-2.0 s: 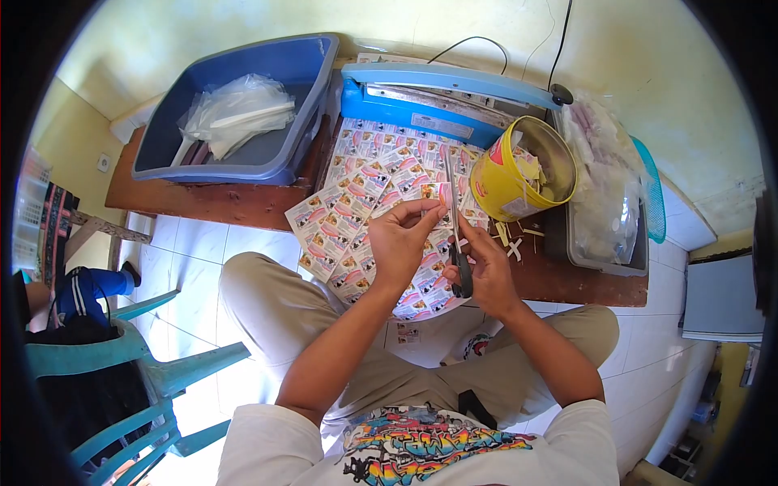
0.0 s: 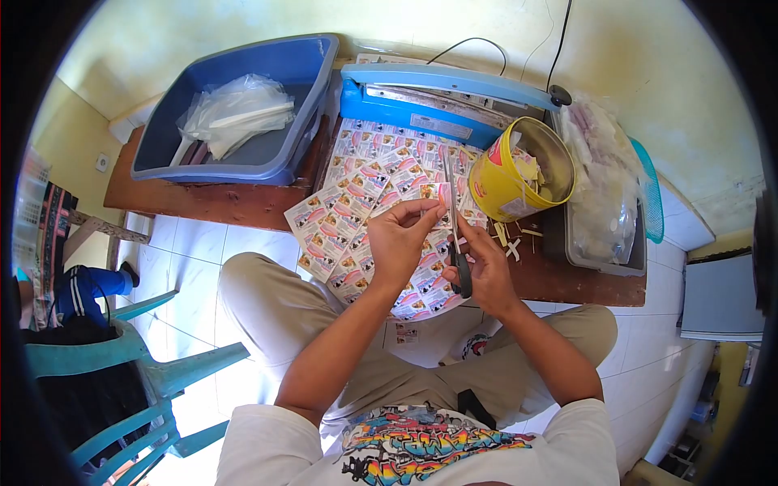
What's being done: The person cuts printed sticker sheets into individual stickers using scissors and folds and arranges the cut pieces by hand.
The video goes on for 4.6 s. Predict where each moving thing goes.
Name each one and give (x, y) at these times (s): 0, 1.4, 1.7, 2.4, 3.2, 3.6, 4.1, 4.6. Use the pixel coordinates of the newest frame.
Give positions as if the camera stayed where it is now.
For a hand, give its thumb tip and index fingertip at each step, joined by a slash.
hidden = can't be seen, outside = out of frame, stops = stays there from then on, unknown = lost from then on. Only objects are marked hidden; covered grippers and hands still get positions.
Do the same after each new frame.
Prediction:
small printed sticker piece: hidden hidden hidden (429, 197) (431, 207) (450, 220) (454, 217) (435, 209)
right hand: (439, 274)/(456, 212) (443, 268)/(460, 209) (443, 267)/(460, 208) (460, 264)/(466, 215) (457, 271)/(457, 226) (466, 221)/(465, 204) (465, 217)/(466, 202) (465, 244)/(474, 215)

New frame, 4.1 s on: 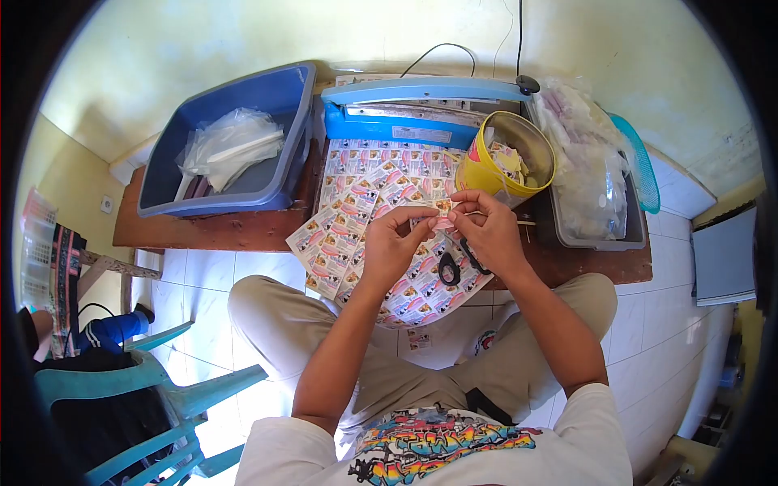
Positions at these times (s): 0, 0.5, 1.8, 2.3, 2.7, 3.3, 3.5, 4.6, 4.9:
black-handled scissors: (449, 252) (452, 247) (452, 223) (439, 234) stops
small printed sticker piece: (441, 217) (421, 212) (405, 208) (398, 203) (402, 205) stops
left hand: (434, 222)/(434, 212) (424, 213)/(422, 206) (417, 203)/(412, 197) (409, 197)/(403, 191) (410, 199)/(404, 192) (411, 201)/(404, 194) stops
right hand: (452, 216)/(452, 202) (456, 242)/(462, 213) (449, 259)/(455, 208) (433, 275)/(436, 211) stops

